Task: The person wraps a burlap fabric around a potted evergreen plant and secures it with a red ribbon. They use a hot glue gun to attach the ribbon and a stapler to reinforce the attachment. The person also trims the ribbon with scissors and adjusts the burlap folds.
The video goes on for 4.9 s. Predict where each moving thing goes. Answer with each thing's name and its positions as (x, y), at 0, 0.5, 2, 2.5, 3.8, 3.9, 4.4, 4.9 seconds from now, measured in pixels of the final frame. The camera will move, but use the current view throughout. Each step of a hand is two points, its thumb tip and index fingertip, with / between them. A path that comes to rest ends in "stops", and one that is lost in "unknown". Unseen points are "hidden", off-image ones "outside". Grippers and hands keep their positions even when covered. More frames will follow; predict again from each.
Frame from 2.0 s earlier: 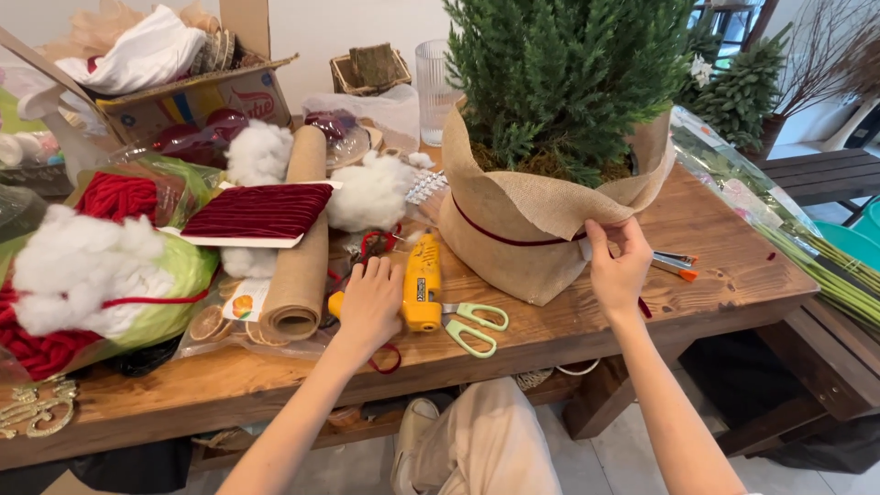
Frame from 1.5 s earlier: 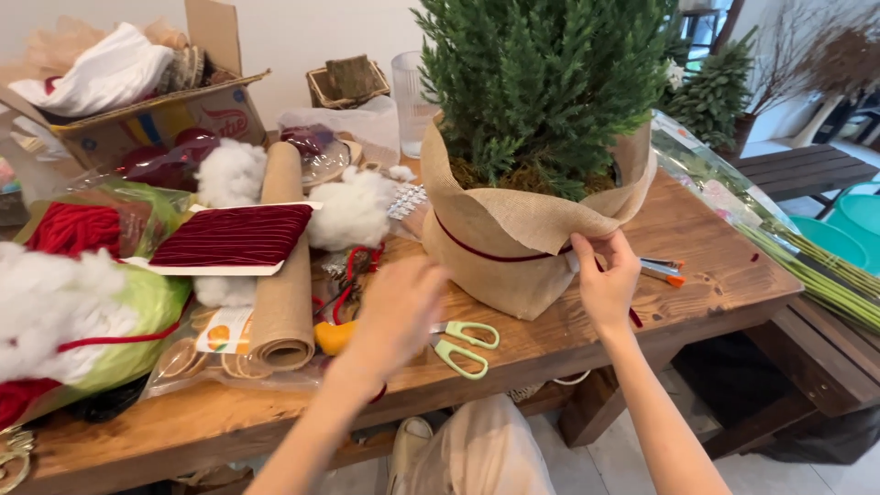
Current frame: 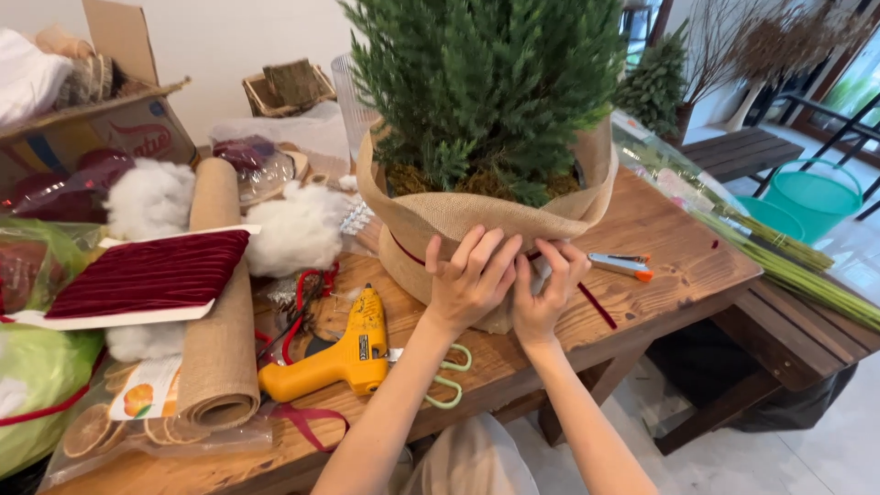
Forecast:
right hand: (520, 254)/(537, 240) (521, 278)/(530, 259) (519, 275)/(525, 251) (518, 275)/(524, 251) (516, 275)/(524, 251) (516, 275)/(524, 250) (520, 275)/(526, 250) (557, 274)/(560, 283)

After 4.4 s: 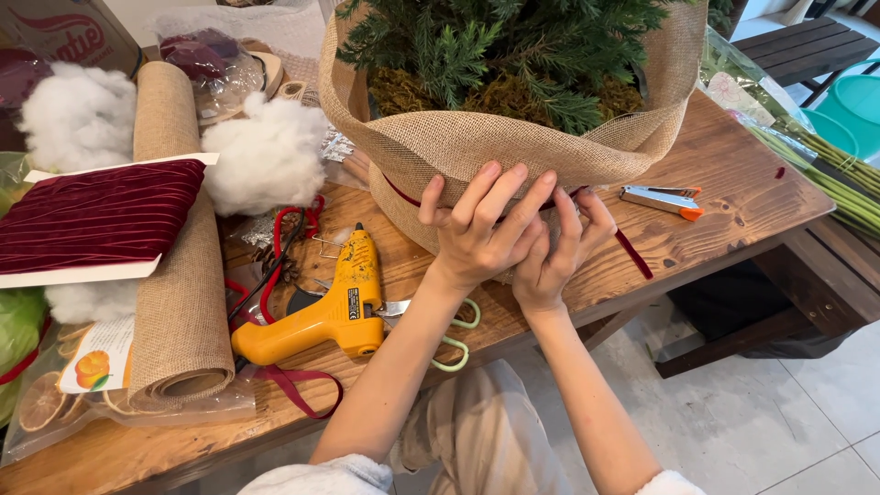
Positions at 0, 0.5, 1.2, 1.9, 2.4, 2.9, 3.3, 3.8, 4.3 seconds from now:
dark red velvet ribbon length: (545, 205) (553, 205) (565, 225) (559, 235) (566, 231) (533, 232) (523, 243) (573, 223) (578, 229)
left hand: (527, 205)/(554, 180) (526, 205)/(554, 179) (530, 224)/(554, 198) (529, 215)/(553, 199) (534, 220)/(554, 212) (498, 180)/(509, 174) (487, 189)/(513, 194) (533, 212)/(563, 212) (522, 194)/(553, 183)
right hand: (547, 224)/(558, 190) (598, 223)/(599, 233) (661, 238)/(615, 271) (577, 227)/(583, 218) (552, 215)/(579, 197) (551, 211)/(583, 217) (551, 214)/(580, 206) stops

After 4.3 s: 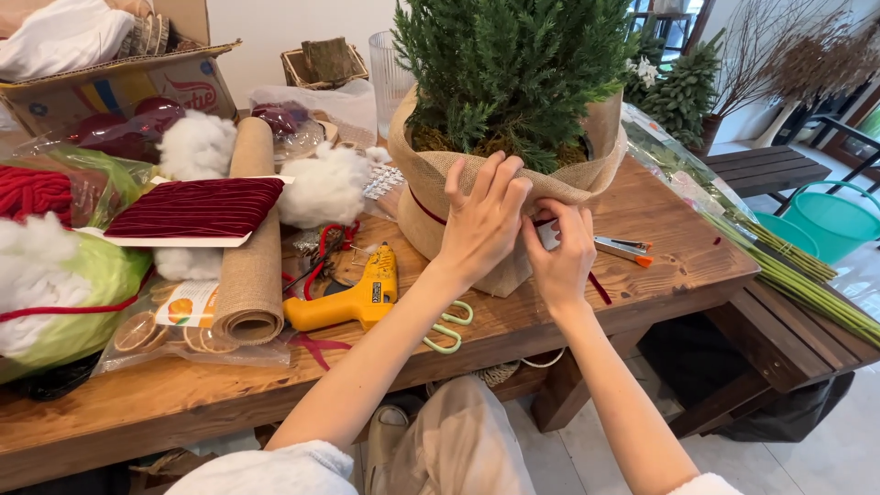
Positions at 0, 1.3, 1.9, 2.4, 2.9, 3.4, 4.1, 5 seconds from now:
dark red velvet ribbon length: (539, 223) (477, 232) (478, 232) (474, 234) (476, 234) (478, 233) (483, 232) (532, 224)
small white cotton tuft: hidden hidden hidden (321, 147) (379, 143) (448, 139) hidden (501, 153)
left hand: (506, 201)/(523, 189) (359, 245)/(361, 245) (371, 245)/(365, 236) (331, 141)/(332, 140) (430, 133)/(438, 127) (439, 108)/(443, 119) (487, 157)/(497, 169) (505, 239)/(508, 245)

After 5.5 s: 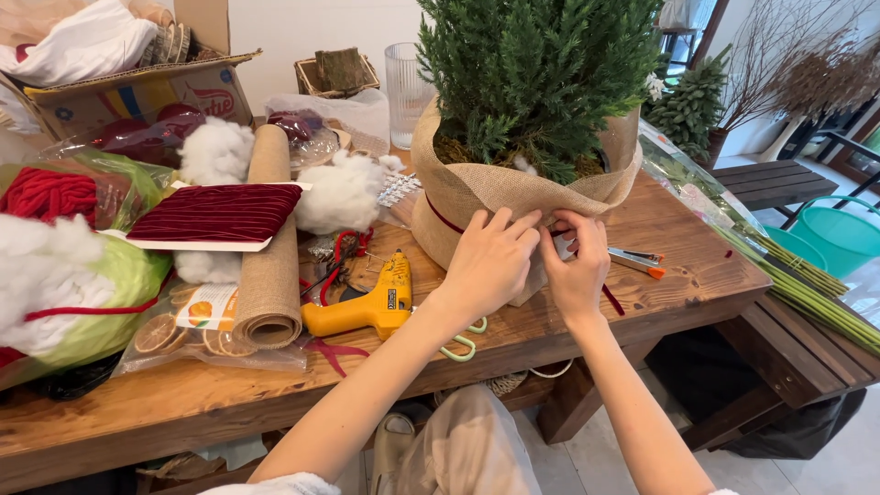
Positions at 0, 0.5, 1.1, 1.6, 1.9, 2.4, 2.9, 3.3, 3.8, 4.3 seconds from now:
left hand: (525, 251)/(528, 247) (525, 246)/(525, 245) (527, 243)/(524, 244) (524, 245)/(523, 246) (521, 246)/(523, 248) (522, 245)/(522, 248) (524, 250)/(525, 248) (527, 263)/(527, 258) (523, 259)/(527, 255) (515, 270)/(525, 255)
right hand: (543, 228)/(555, 214) (542, 227)/(555, 214) (542, 227)/(555, 214) (542, 228)/(554, 214) (541, 227)/(555, 214) (542, 228)/(555, 213) (542, 228)/(556, 214) (543, 228)/(556, 214) (548, 233)/(558, 218) (562, 238)/(570, 243)

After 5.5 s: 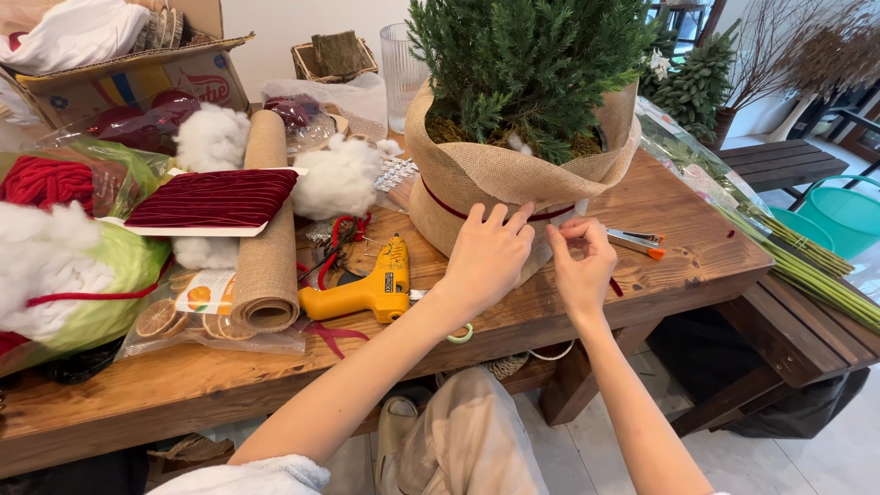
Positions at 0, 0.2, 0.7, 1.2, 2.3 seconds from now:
right hand: (551, 225)/(560, 234) (551, 225)/(558, 235) (549, 226)/(557, 235) (548, 205)/(553, 209) (546, 200)/(547, 209)

